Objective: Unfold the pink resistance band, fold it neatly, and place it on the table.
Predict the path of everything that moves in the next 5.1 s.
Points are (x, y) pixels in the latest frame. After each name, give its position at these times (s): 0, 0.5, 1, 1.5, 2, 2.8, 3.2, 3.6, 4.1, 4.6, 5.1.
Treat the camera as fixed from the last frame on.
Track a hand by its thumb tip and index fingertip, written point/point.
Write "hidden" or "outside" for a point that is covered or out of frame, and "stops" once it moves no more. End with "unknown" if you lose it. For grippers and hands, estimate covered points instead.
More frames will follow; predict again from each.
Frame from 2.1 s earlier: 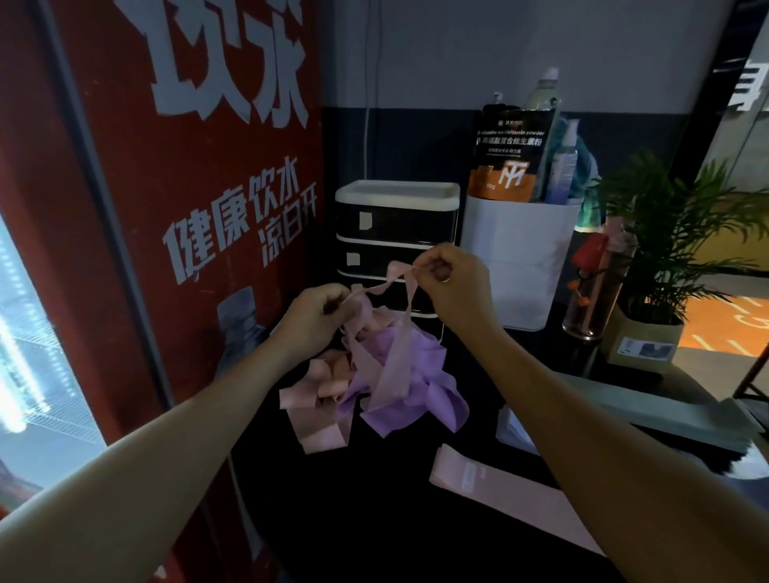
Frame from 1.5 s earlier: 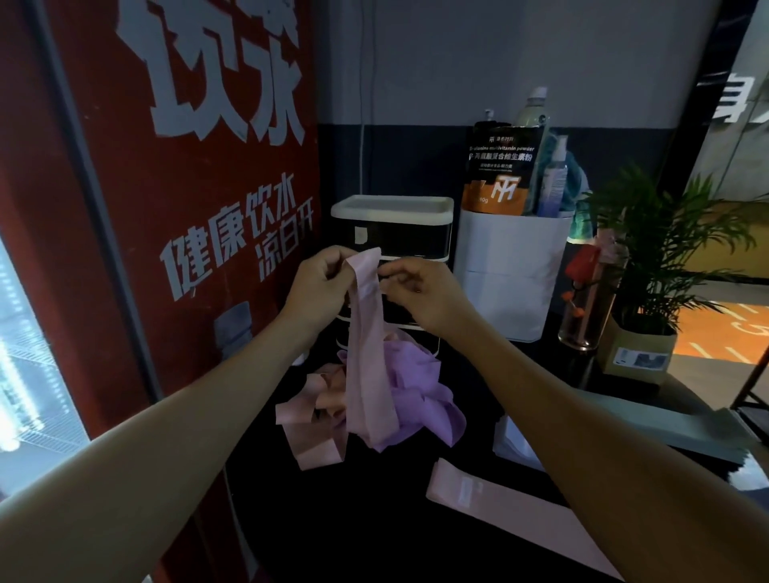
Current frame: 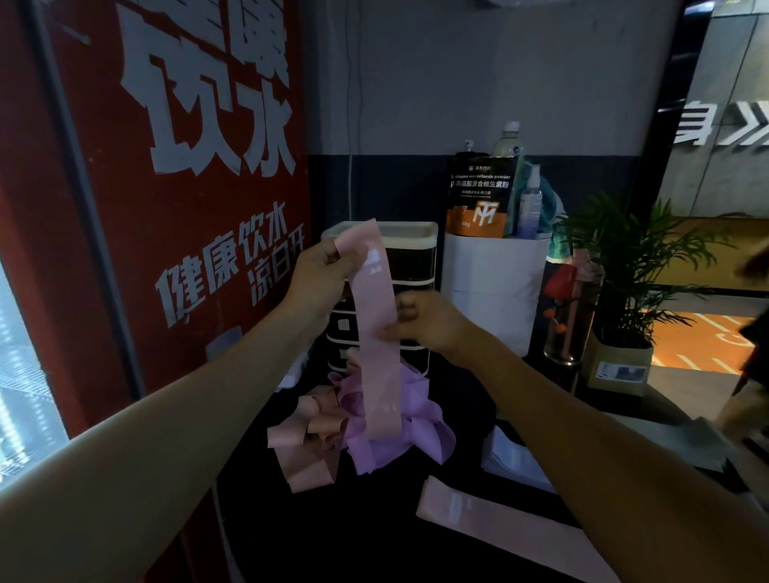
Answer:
pink resistance band: (377, 327) (433, 370) (498, 452) (575, 545) (568, 558) (547, 552) (542, 550) (537, 541) stops
pink resistance band: (300, 454) (300, 454) (300, 454) (300, 454) (300, 454) (300, 454) (300, 454) (300, 454) (296, 438) (314, 419) (314, 375)
left hand: (361, 248)/(371, 244) (369, 294)/(369, 289) (398, 382)/(392, 374) (440, 454)/(443, 459) (427, 490)/(429, 486) (434, 497)/(438, 459) (433, 498)/(439, 467) (416, 476)/(426, 455) (322, 481)/(316, 445) (319, 418)/(317, 425) (325, 311)/(326, 318)
right hand: (378, 334)/(379, 318) (475, 412)/(496, 420) (584, 480)/(603, 499) (715, 550)/(710, 541) (721, 582)/(710, 561) (540, 552)/(544, 505) (542, 553)/(541, 514) (460, 501)/(461, 465) (366, 461)/(367, 430) (356, 426)/(352, 411) (341, 356)/(339, 339)

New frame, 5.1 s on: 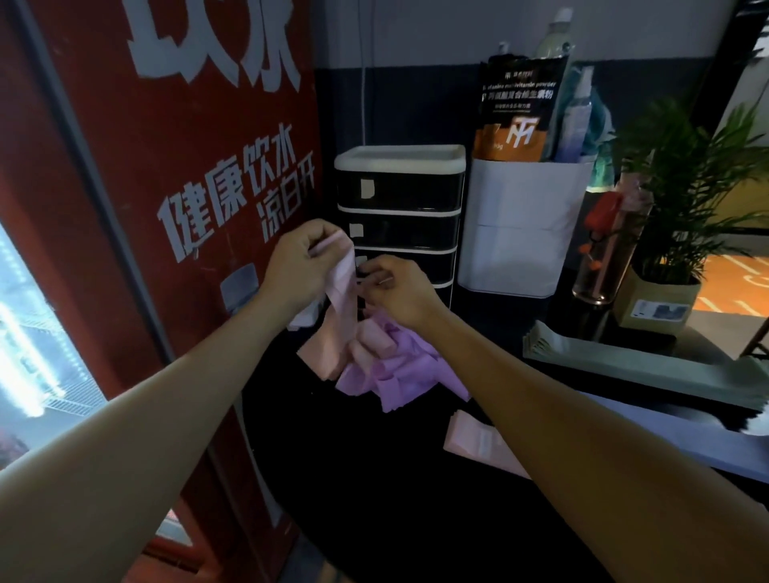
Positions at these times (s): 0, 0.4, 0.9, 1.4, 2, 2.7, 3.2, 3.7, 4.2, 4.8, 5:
pink resistance band: (336, 310) (347, 281) (357, 269) (410, 288) (405, 335) (405, 340) (418, 296) (449, 314) (519, 378) (589, 462) (593, 476)
left hand: (346, 241)/(348, 249) (337, 201)/(342, 203) (355, 158)/(361, 166) (384, 207)/(378, 213) (388, 230)/(393, 245) (405, 221)/(421, 235) (372, 209)/(379, 212) (336, 237)/(344, 241) (393, 326)/(395, 320) (454, 396)/(452, 396) (459, 412)/(457, 410)
right hand: (363, 291)/(360, 274) (369, 244)/(363, 243) (399, 165)/(392, 171) (443, 211)/(431, 216) (425, 246)/(415, 251) (404, 230)/(415, 231) (407, 287)/(400, 279) (515, 363)/(527, 363) (630, 418)/(636, 414) (767, 501)/outside outside

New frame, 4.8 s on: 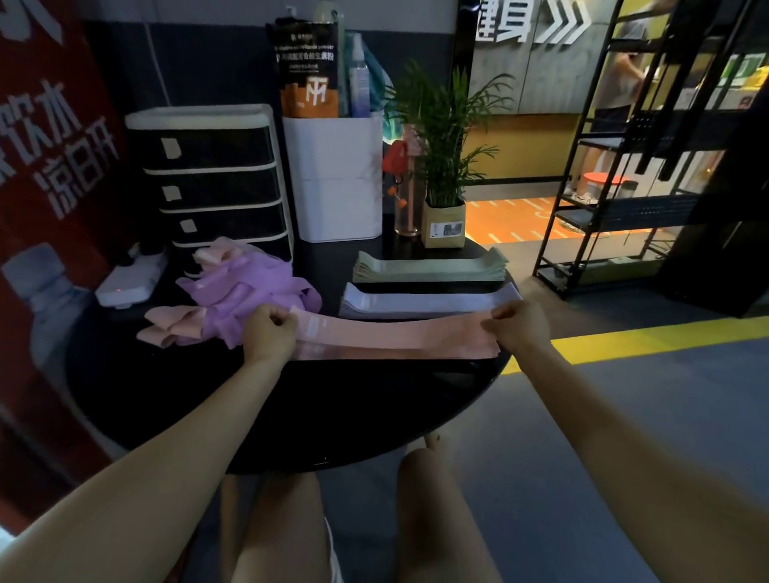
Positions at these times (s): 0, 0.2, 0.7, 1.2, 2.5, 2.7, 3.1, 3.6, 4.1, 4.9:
pink resistance band: (392, 334) (397, 344) (392, 345) (387, 344) (369, 334) stops
pink resistance band: (172, 325) (172, 325) (172, 325) (172, 325) (172, 325) (183, 321) (191, 332) (167, 278) (179, 227) (217, 184)
left hand: (288, 317)/(289, 319) (295, 329)/(294, 328) (294, 341)/(288, 336) (297, 335)/(291, 331) (206, 313)/(215, 300) (167, 329)/(168, 301) (184, 335)/(187, 319) (142, 228)/(146, 237) (172, 152)/(175, 155) (155, 145)/(171, 148)
right hand: (487, 322)/(490, 320) (492, 334)/(495, 331) (494, 339)/(490, 328) (389, 360)/(396, 328) (274, 315)/(279, 306) (241, 312)/(240, 302) (220, 309)/(219, 302) (224, 282)/(227, 289) (173, 170)/(185, 175) (256, 154)/(245, 138)

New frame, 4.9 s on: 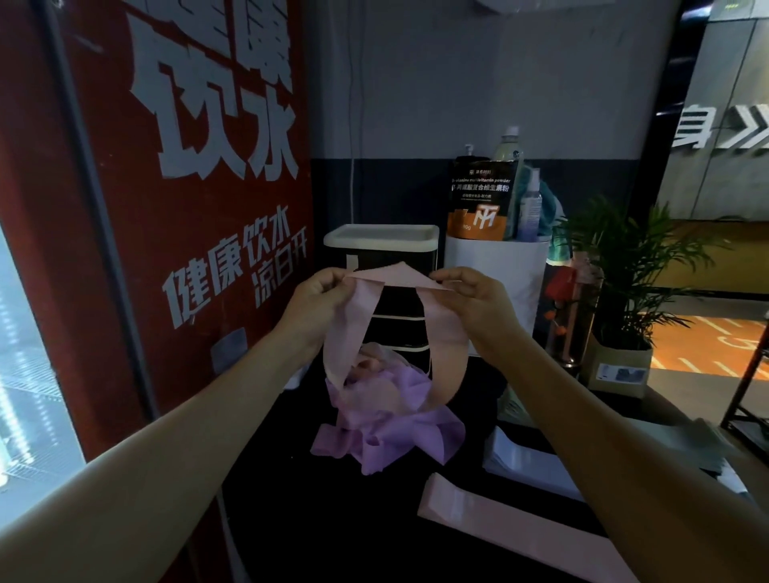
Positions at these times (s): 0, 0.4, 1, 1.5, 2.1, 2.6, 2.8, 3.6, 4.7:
pink resistance band: (394, 319) (391, 355) (413, 394) (387, 363) (418, 384) (415, 373) (393, 372) (418, 360) (412, 387)
left hand: (352, 280)/(365, 284) (353, 297)/(358, 306) (406, 310)/(406, 318) (391, 302)/(394, 265) (390, 282)/(388, 289) (405, 285)/(411, 293) (399, 292)/(405, 291) (354, 308)/(362, 298) (321, 362)/(323, 351)
right hand: (435, 293)/(429, 279) (430, 306)/(422, 306) (434, 298)/(426, 301) (410, 312)/(412, 313) (424, 289)/(416, 298) (417, 302)/(409, 305) (453, 281)/(439, 285) (479, 397)/(485, 396) (517, 413)/(503, 413)

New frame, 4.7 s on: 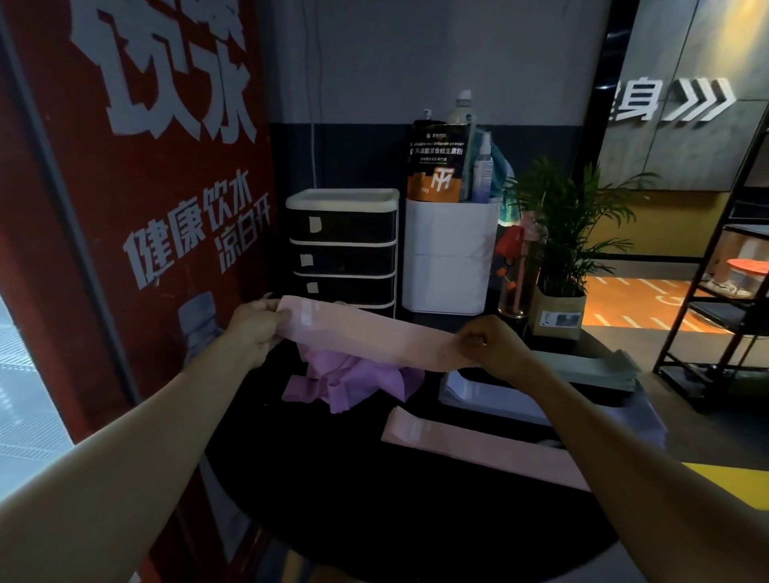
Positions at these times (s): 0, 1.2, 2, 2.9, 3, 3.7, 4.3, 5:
pink resistance band: (375, 335) (475, 404) (500, 450) (498, 452) (493, 451) (494, 450) (455, 440) (455, 440)
left hand: (289, 314)/(290, 305) (375, 373)/(377, 381) (397, 402)/(399, 392) (399, 406)/(403, 398) (397, 408)/(403, 399) (396, 402)/(402, 398) (353, 342)/(359, 332) (327, 317)/(332, 319)
right hand: (466, 349)/(454, 350) (587, 412)/(600, 417) (629, 473)/(634, 485) (496, 468)/(501, 433) (492, 465)/(496, 429) (490, 458)/(489, 427) (401, 362)/(401, 350) (365, 322)/(367, 327)

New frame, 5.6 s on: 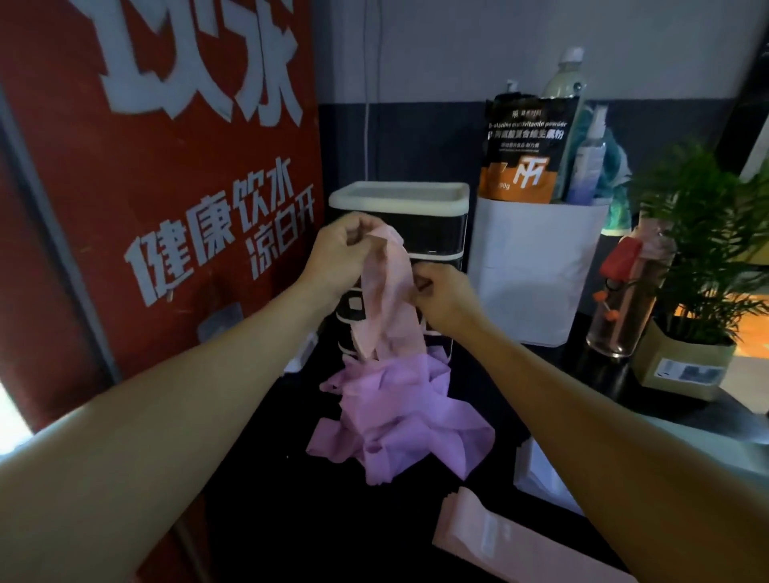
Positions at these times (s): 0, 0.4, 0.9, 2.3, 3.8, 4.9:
pink resistance band: (387, 288) (382, 265) (390, 328) (441, 321) (429, 377) (536, 368)
pink resistance band: (375, 340) (393, 335) (407, 367) (376, 398) stops
left hand: (384, 237)/(391, 233) (333, 227)/(341, 227) (329, 270)/(337, 272) (371, 305)/(381, 318) (430, 260)/(434, 259) (448, 233)/(452, 228)
right hand: (408, 289)/(405, 287) (443, 246)/(436, 241) (483, 229)/(471, 238) (554, 271)/(539, 278) (446, 269)/(434, 262) (589, 448)/(612, 453)

